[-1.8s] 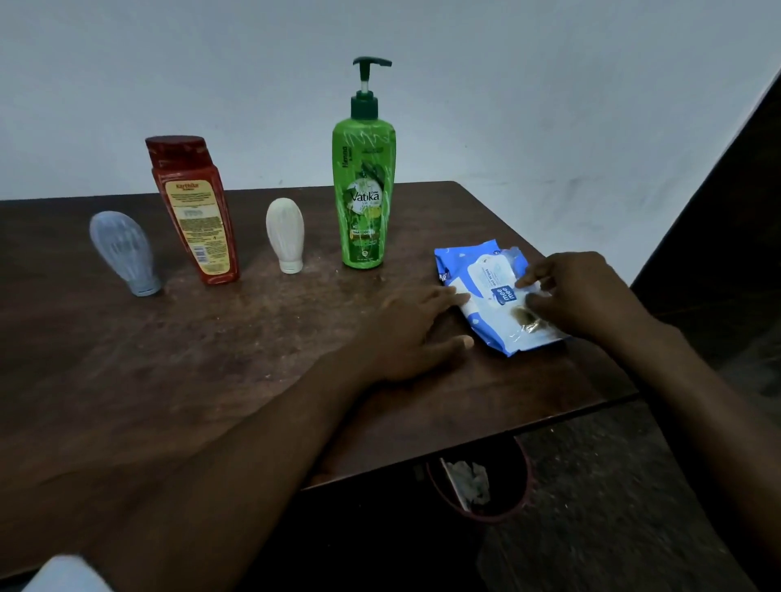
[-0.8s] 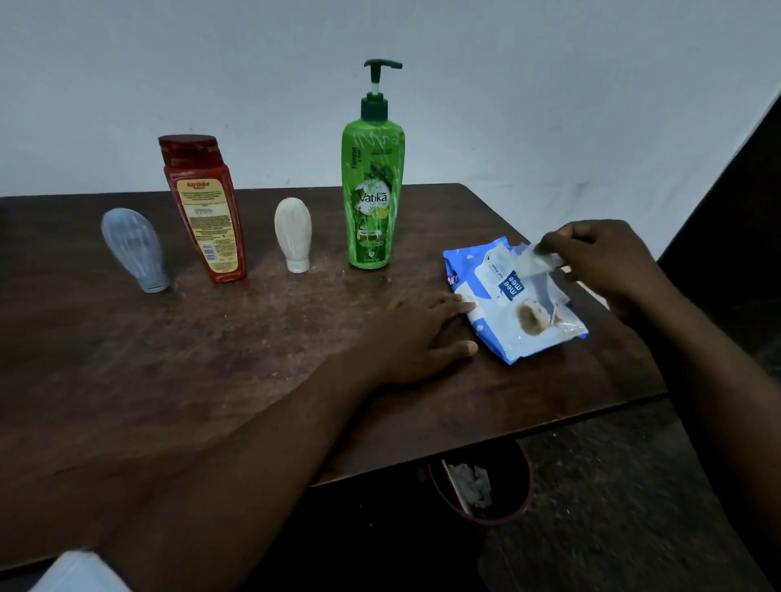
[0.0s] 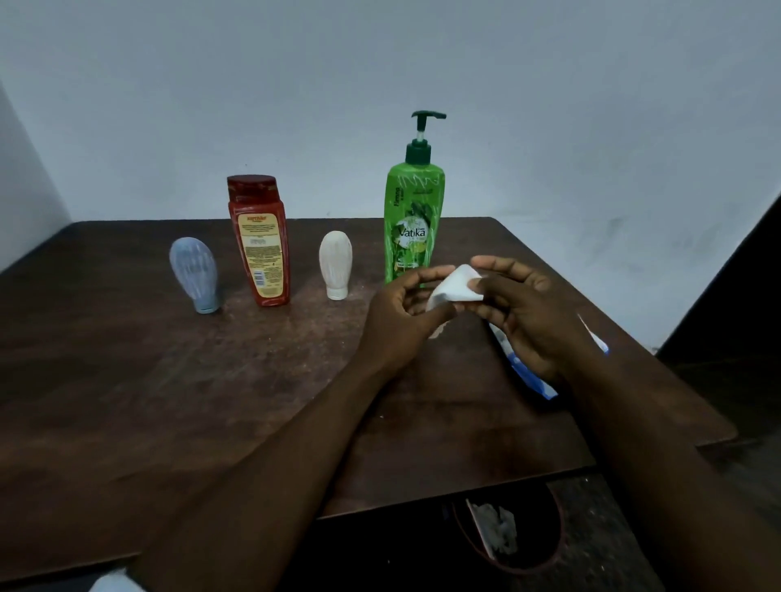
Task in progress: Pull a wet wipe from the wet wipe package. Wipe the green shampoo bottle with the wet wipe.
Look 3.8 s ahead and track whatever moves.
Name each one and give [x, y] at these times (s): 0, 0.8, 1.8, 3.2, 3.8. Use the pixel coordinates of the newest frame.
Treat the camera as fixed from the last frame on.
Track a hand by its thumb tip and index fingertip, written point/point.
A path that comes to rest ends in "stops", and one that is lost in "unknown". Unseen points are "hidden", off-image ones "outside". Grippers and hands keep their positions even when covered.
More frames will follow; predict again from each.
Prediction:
white wet wipe: [454, 288] [418, 293] [413, 291] [390, 212] [387, 235]
green pump shampoo bottle: [412, 222] [412, 222] [412, 222] [368, 280] [370, 280]
left hand: [453, 309]/[446, 271] [407, 292]/[427, 284] [402, 148]/[398, 140] [356, 178]/[368, 180] [358, 183]/[369, 171]
right hand: [474, 282]/[472, 262] [428, 303]/[445, 281] [416, 299]/[414, 281] [415, 218]/[392, 195] [398, 242]/[389, 223]

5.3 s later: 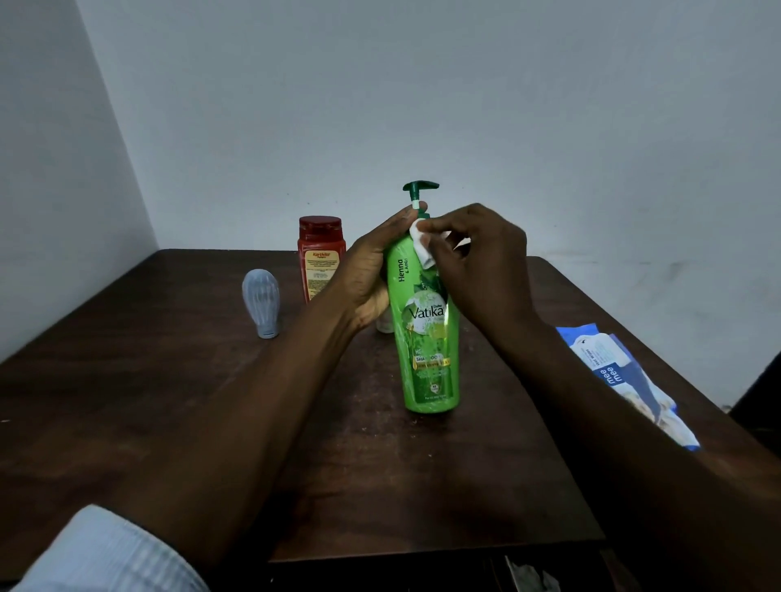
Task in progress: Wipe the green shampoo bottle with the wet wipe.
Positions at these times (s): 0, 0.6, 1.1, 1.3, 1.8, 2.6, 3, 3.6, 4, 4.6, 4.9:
white wet wipe: [422, 244] [400, 251] [396, 274] [399, 324] [414, 404] [415, 301] [426, 259] [426, 338] [434, 392] [462, 386] [442, 397]
left hand: [417, 219]/[431, 212] [408, 223]/[428, 209] [418, 217]/[436, 205] [419, 216]/[433, 209] [421, 216]/[434, 208] [417, 218]/[434, 210] [410, 217]/[429, 208] stops
right hand: [430, 234]/[424, 225] [413, 253]/[402, 240] [410, 279]/[397, 268] [416, 335]/[400, 319] [428, 428]/[413, 414] [431, 307]/[419, 295] [438, 259]/[430, 255] [453, 357]/[426, 340] [457, 427]/[428, 406] [478, 393]/[464, 391] [464, 402]/[446, 397]

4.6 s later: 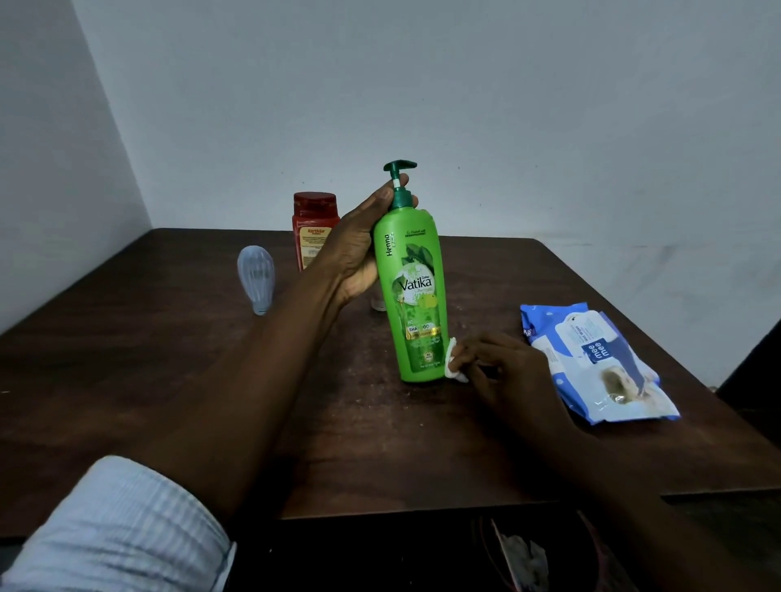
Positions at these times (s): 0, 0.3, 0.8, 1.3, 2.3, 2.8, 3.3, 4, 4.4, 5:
white wet wipe: [454, 360] [434, 369] [414, 301] [422, 224] [431, 219] [426, 311] [440, 389] [439, 246] [440, 219] [448, 333]
green pump shampoo bottle: [412, 290] [414, 291] [427, 294] [436, 299] [428, 310] [423, 314] [427, 312] [435, 309] [439, 310] [432, 316]
left hand: [393, 196]/[410, 188] [399, 197]/[413, 188] [416, 195]/[429, 184] [426, 198]/[437, 183] [438, 199]/[428, 201] [425, 208]/[416, 211] [432, 205]/[427, 212] [438, 192]/[436, 198] [446, 197]/[443, 201] [434, 207]/[427, 212]
right hand: [469, 367]/[456, 364] [456, 374]/[438, 369] [431, 310]/[417, 299] [434, 233]/[416, 214] [436, 221]/[428, 209] [433, 333]/[425, 313] [445, 415]/[435, 394] [449, 255]/[443, 243] [453, 224]/[448, 216] [458, 356]/[439, 333]

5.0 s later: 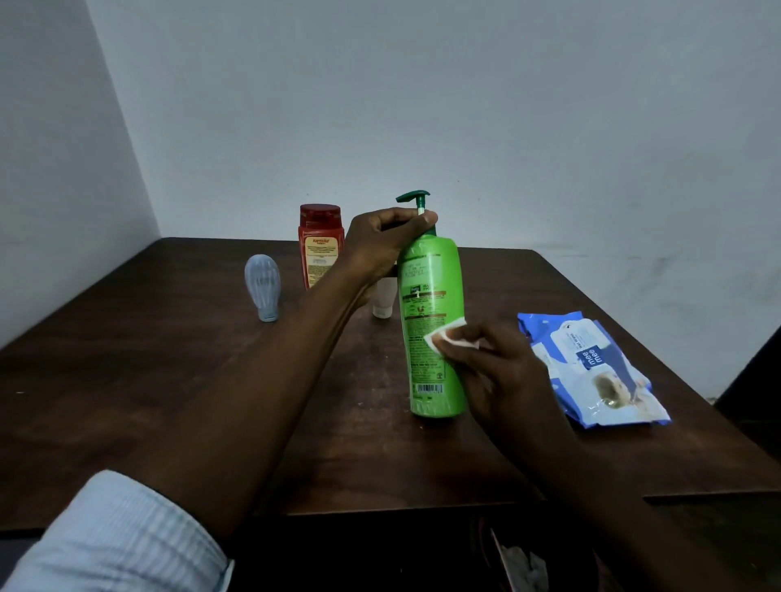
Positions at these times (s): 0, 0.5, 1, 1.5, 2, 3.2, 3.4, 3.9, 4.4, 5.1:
white wet wipe: [447, 337] [448, 390] [440, 342] [433, 236] [410, 241] [424, 345] [434, 375] [428, 351] [406, 251] [439, 368]
left hand: [433, 217]/[427, 222] [435, 217]/[434, 226] [425, 227]/[427, 221] [414, 218]/[425, 215] [422, 217]/[434, 209] [424, 216]/[430, 215] [423, 216]/[427, 218] [423, 217]/[427, 217] [419, 222]/[426, 221] [420, 225]/[423, 227]
right hand: [456, 359]/[439, 336] [460, 424]/[442, 391] [455, 356]/[440, 339] [449, 237]/[438, 227] [423, 248]/[410, 238] [440, 372]/[415, 349] [451, 402]/[425, 382] [447, 377]/[420, 358] [422, 256]/[409, 250] [459, 387]/[430, 372]

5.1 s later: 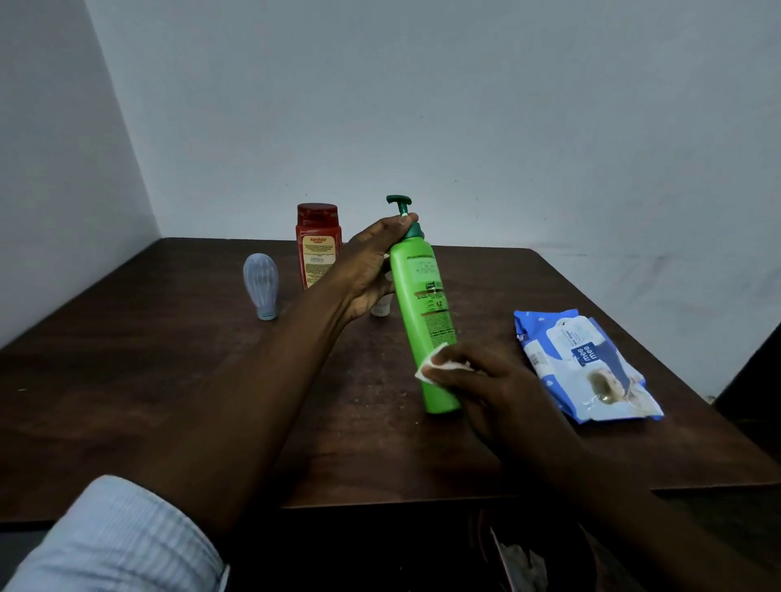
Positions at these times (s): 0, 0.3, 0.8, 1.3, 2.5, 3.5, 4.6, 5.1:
white wet wipe: [433, 365] [434, 395] [440, 397] [467, 393] [432, 393] [429, 388] [416, 294] [436, 378]
left hand: [415, 224]/[419, 226] [408, 225]/[422, 225] [418, 225]/[425, 225] [408, 219]/[417, 220] [409, 224]/[414, 225] [394, 217]/[416, 224] [390, 204]/[432, 220] [413, 211]/[444, 208]
right hand: [454, 384]/[425, 369] [444, 434]/[425, 406] [454, 419]/[438, 403] [477, 395]/[471, 391] [453, 401]/[433, 391] [450, 407]/[428, 390] [441, 317]/[413, 302] [455, 401]/[431, 379]

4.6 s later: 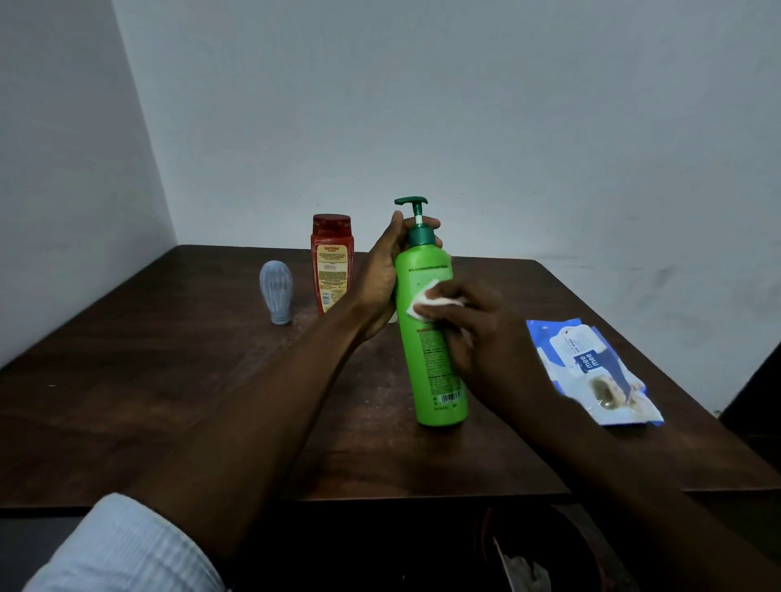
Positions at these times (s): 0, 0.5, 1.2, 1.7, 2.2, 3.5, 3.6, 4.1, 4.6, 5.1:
white wet wipe: [426, 300] [444, 380] [447, 279] [443, 284] [484, 304] [499, 308] [497, 310] [464, 304] [453, 268] [465, 265]
green pump shampoo bottle: [431, 331] [435, 332] [446, 343] [451, 347] [458, 351] [449, 354] [448, 355] [426, 355] [421, 345] [435, 345]
left hand: [402, 216]/[441, 232] [424, 223]/[453, 220] [450, 229]/[470, 227] [464, 227]/[485, 222] [481, 238]/[503, 232] [451, 233]/[482, 234] [446, 231]/[479, 234] [466, 343]/[438, 237] [451, 333]/[431, 264] [463, 333]/[447, 268]
right hand: [449, 322]/[423, 308] [462, 402]/[439, 381] [436, 270]/[431, 260] [451, 275]/[443, 254] [488, 293]/[483, 271] [503, 286]/[491, 270] [500, 292]/[494, 267] [466, 277]/[460, 265] [426, 253]/[425, 240] [476, 275]/[477, 254]

